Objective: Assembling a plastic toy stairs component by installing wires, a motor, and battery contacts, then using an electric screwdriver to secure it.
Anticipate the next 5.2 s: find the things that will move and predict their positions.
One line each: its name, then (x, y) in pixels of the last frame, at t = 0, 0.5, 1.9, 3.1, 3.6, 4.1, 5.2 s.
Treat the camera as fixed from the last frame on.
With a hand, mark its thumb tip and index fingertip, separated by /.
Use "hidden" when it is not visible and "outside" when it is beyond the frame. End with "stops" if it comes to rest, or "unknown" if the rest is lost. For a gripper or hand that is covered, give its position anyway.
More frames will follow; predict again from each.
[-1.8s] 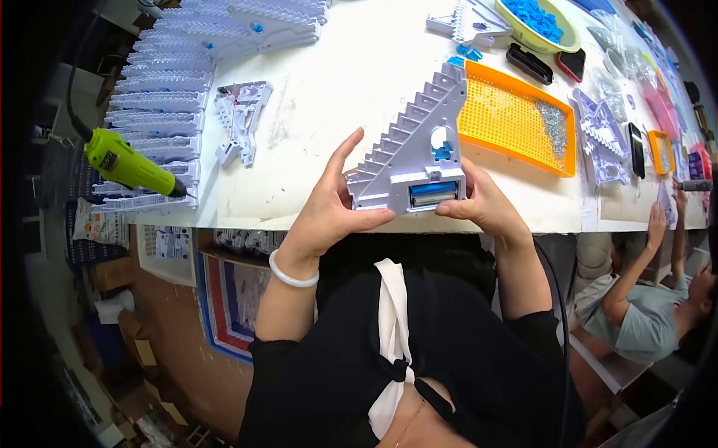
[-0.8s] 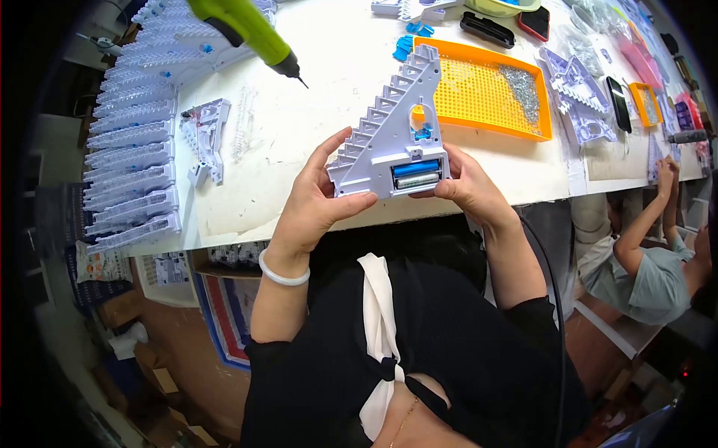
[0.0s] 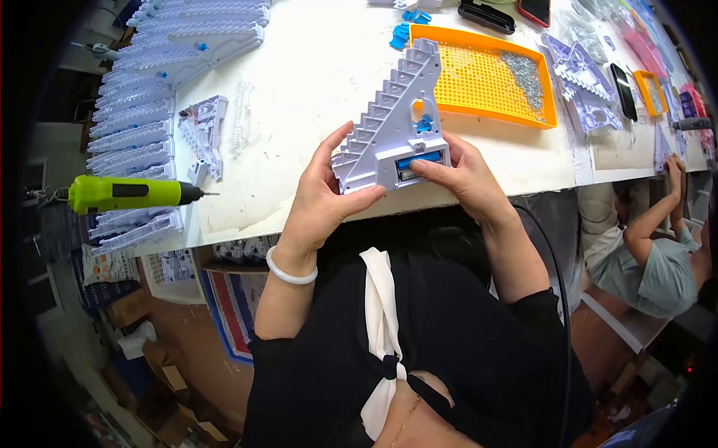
lavender plastic toy stairs with batteries: (398, 129) (404, 123) (374, 96) (399, 111) (400, 116) (405, 158) (340, 149)
left hand: (385, 192)/(353, 128) (391, 180)/(348, 117) (372, 131)/(355, 106) (396, 154)/(376, 120) (402, 159)/(388, 132) (373, 202)/(359, 160) (328, 191)/(320, 157)
right hand: (413, 165)/(411, 139) (417, 158)/(417, 132) (391, 158)/(392, 127) (401, 162)/(407, 117) (408, 160)/(410, 126) (423, 193)/(419, 156) (383, 163)/(392, 104)

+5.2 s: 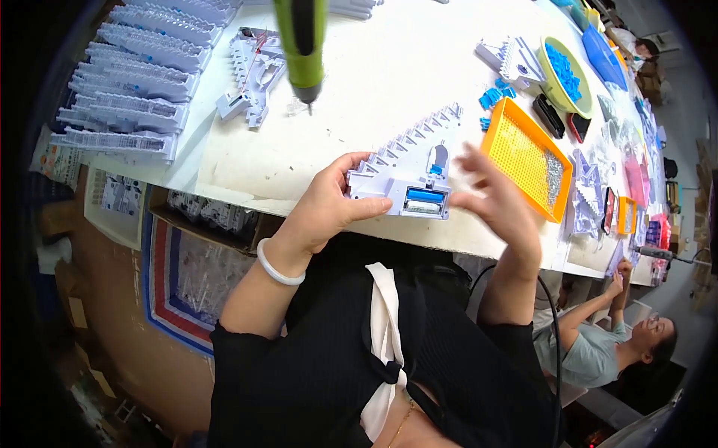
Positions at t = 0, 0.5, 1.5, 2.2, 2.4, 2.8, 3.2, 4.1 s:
lavender plastic toy stairs with batteries: (413, 168) (401, 178) (409, 171) (434, 216) (456, 186) (448, 169) (437, 172) (405, 185)
green electric screwdriver: (301, 34) (400, 42) (568, 108) (475, 63) (475, 63) (475, 63) (475, 63) (506, 53)
left hand: (390, 204)/(378, 162) (379, 204)/(371, 178) (384, 181)/(382, 166) (384, 237)/(394, 190) (398, 221)/(405, 164) (393, 207)/(392, 150) (386, 206)/(386, 154) (364, 188)/(366, 171)
right hand: (444, 200)/(466, 151) (349, 20)/outside (543, 123)/(590, 90) (548, 109)/(528, 70) (498, 265)/(463, 184) (463, 245)/(449, 178) (459, 248)/(435, 182) (527, 39)/(498, 10)

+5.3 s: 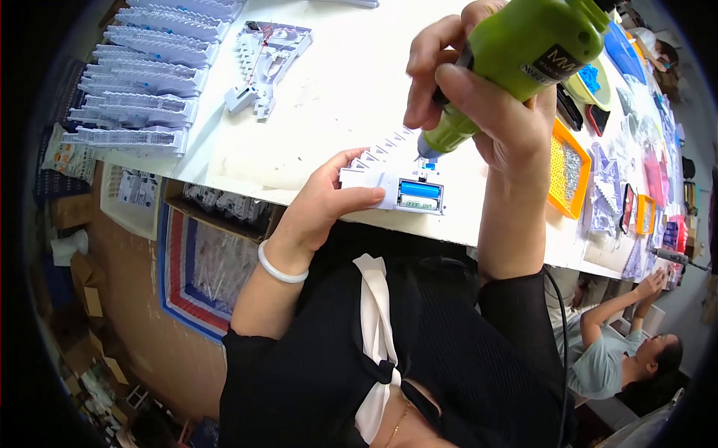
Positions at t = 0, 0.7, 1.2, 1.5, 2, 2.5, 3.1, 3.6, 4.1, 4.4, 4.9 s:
green electric screwdriver: (510, 69) (493, 67) (492, 66) (499, 75) (501, 76) (497, 71) (491, 69) (489, 70) (493, 74) (517, 65) (498, 25)
right hand: (434, 72)/(440, 13) (462, 35)/(446, 40) (453, 38)/(443, 43) (449, 58)/(440, 58) (460, 50)/(449, 53) (451, 51)/(440, 52) (418, 63)/(418, 57) (381, 94)/(405, 78) (398, 80)/(411, 74) (459, 45)/(464, 52) outside

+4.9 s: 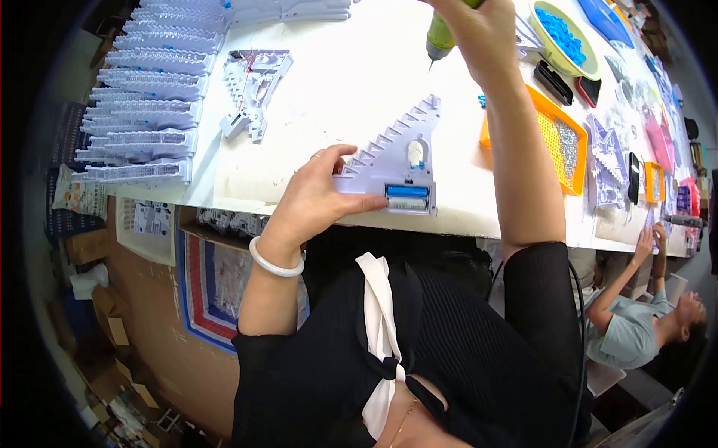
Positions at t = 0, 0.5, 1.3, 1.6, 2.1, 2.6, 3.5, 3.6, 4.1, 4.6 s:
lavender plastic toy stairs with batteries: (397, 162) (426, 134) (455, 147) (461, 143) (458, 142) (440, 167) (463, 199) stops
green electric screwdriver: (451, 13) (402, 56) stops
left hand: (384, 202)/(349, 157) (411, 189)/(387, 132) (426, 198)/(396, 119) (431, 195)/(407, 122) (426, 196)/(409, 124) (411, 175)/(410, 160) (426, 225)/(422, 199) (426, 226)/(423, 200) (428, 222)/(422, 197) (431, 219)/(424, 203)
right hand: outside (454, 180)/(441, 154) (473, 205)/(453, 156) (478, 202)/(458, 151) (483, 197)/(462, 144) (468, 208)/(453, 179) (451, 219)/(456, 185) (452, 221)/(457, 184) (448, 212)/(454, 183) (448, 205)/(452, 173)

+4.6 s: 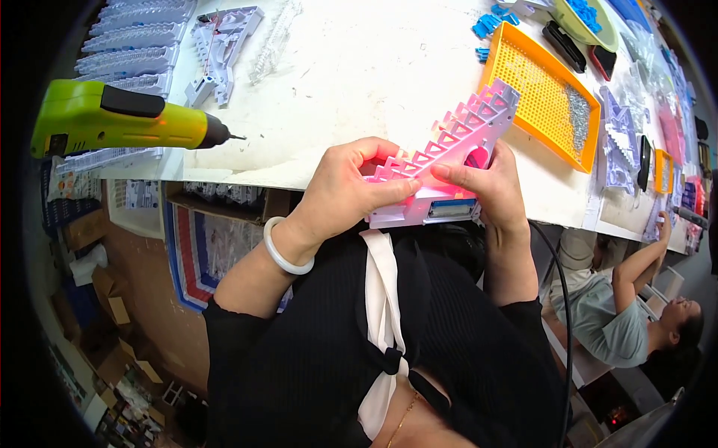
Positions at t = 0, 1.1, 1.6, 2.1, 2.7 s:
lavender plastic toy stairs with batteries: (449, 166) (408, 172) (375, 168) (387, 123) (393, 115)
green electric screwdriver: (126, 119) (126, 119) (154, 63) outside outside
left hand: (414, 187)/(408, 168) (377, 189)/(378, 175) (348, 177)/(357, 168) (360, 141)/(364, 139) (365, 130)/(369, 131)
right hand: (434, 171)/(443, 135) (448, 123)/(446, 69) (116, 131)/(114, 72) unknown

